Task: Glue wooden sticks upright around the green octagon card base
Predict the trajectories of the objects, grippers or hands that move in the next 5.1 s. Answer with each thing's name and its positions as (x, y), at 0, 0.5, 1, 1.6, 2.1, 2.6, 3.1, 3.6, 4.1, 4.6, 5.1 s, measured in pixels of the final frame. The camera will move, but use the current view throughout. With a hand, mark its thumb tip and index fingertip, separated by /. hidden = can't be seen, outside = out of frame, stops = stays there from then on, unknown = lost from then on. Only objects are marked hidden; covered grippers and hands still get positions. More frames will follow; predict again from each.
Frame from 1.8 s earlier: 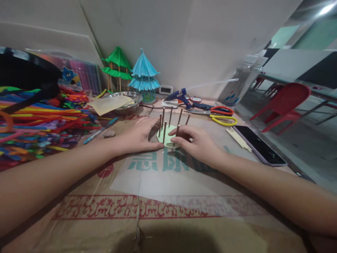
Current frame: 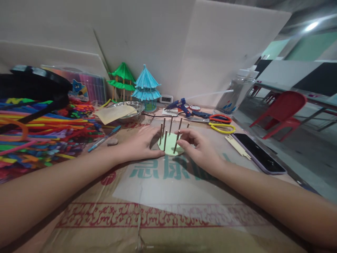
right hand: (177, 141)/(175, 134) (174, 142)/(174, 146) (174, 142)/(172, 138) (180, 142)/(173, 128) (174, 143)/(173, 145) (174, 144)/(172, 143) (175, 143)/(172, 138) (175, 143)/(173, 139) (175, 143)/(173, 140) (174, 144)/(174, 147) (174, 144)/(175, 148)

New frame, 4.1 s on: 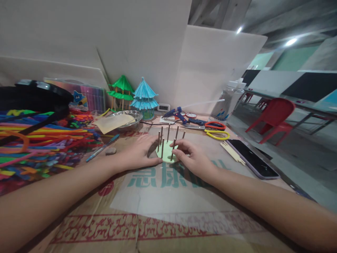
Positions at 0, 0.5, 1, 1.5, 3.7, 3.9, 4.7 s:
right hand: (172, 151)/(170, 148) (171, 151)/(171, 155) (171, 151)/(172, 156) (175, 147)/(172, 145) (182, 148)/(174, 139) (181, 150)/(174, 135) (180, 152)/(172, 139)

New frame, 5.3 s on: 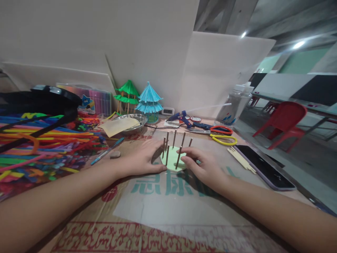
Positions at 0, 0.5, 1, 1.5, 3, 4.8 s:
left hand: (166, 168)/(166, 149) (166, 167)/(166, 151) (167, 168)/(168, 148) (166, 168)/(169, 148) (165, 166)/(168, 148) (147, 121)/(140, 124)
right hand: (182, 157)/(177, 154) (178, 160)/(177, 163) (179, 160)/(175, 149) (182, 159)/(175, 144) (182, 156)/(179, 155) unknown

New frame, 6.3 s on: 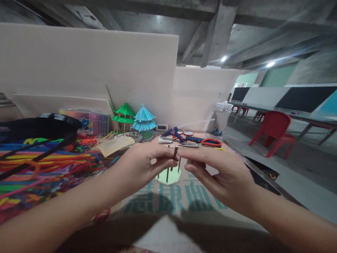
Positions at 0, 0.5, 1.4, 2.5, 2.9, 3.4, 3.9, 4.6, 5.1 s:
brown wooden stick: (175, 155) (173, 158) (180, 162) (193, 155) (149, 114) (143, 116) (146, 116) (147, 127) (152, 127)
blue hot glue gun: (171, 133) (171, 133) (171, 133) (171, 133) (171, 133) (171, 133) (176, 129) (189, 124) (189, 126)
left hand: (175, 159)/(175, 167) (178, 158)/(172, 168) (184, 155)/(181, 172) (190, 167)/(183, 174) (152, 124)/(152, 123) (150, 117)/(145, 124) (148, 122)/(147, 122) (149, 130)/(150, 130) (149, 130)/(152, 129)
right hand: (188, 164)/(177, 158) (182, 170)/(177, 163) (188, 171)/(178, 173) (193, 153)/(192, 153) (199, 131)/(196, 132) (177, 138)/(178, 134) (175, 133)/(175, 134) (184, 131)/(181, 135) (189, 132)/(181, 140)

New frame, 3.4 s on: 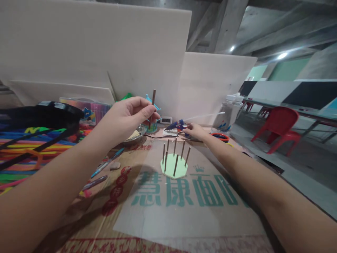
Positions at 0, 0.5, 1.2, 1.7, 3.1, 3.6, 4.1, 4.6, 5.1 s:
brown wooden stick: (153, 105) (155, 106) (155, 118) (160, 118) (161, 119) (162, 119) (161, 120) (156, 113) (158, 111)
blue hot glue gun: (177, 126) (183, 122) (206, 117) (207, 118) (206, 119) (206, 120) (204, 121) (189, 123) (178, 125)
left hand: (161, 106)/(154, 115) (158, 112)/(155, 112) (157, 122)/(158, 121) (158, 122)/(160, 121) (157, 123)/(161, 122) (157, 123)/(161, 122) (158, 123)/(161, 122) (157, 118)/(158, 117) (152, 115)/(155, 114)
right hand: (182, 131)/(184, 128) (181, 127)/(181, 127) (198, 123)/(191, 128) (204, 124)/(192, 133) (199, 125)/(201, 137) (198, 125)/(200, 137) (195, 127)/(199, 136) (184, 128)/(183, 129) (176, 132)/(180, 132)

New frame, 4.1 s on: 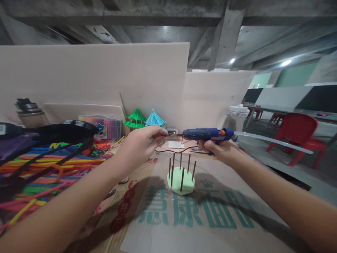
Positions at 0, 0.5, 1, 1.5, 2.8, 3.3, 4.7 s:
brown wooden stick: (166, 135) (162, 129) (163, 127) (159, 127) (203, 171) (197, 173) (194, 182)
blue hot glue gun: (207, 135) (193, 136) (183, 137) (185, 137) (185, 141) stops
left hand: (164, 138)/(166, 137) (162, 133)/(163, 132) (158, 131)/(161, 130) (164, 130)/(166, 130) (169, 166)/(162, 159) (174, 182)/(168, 181) (176, 192)/(172, 192)
right hand: (199, 140)/(204, 149) (189, 141)/(188, 141) (181, 144)/(186, 143) (194, 144)/(196, 144) (201, 170)/(199, 172) (197, 170)/(197, 175) (191, 179)/(195, 185)

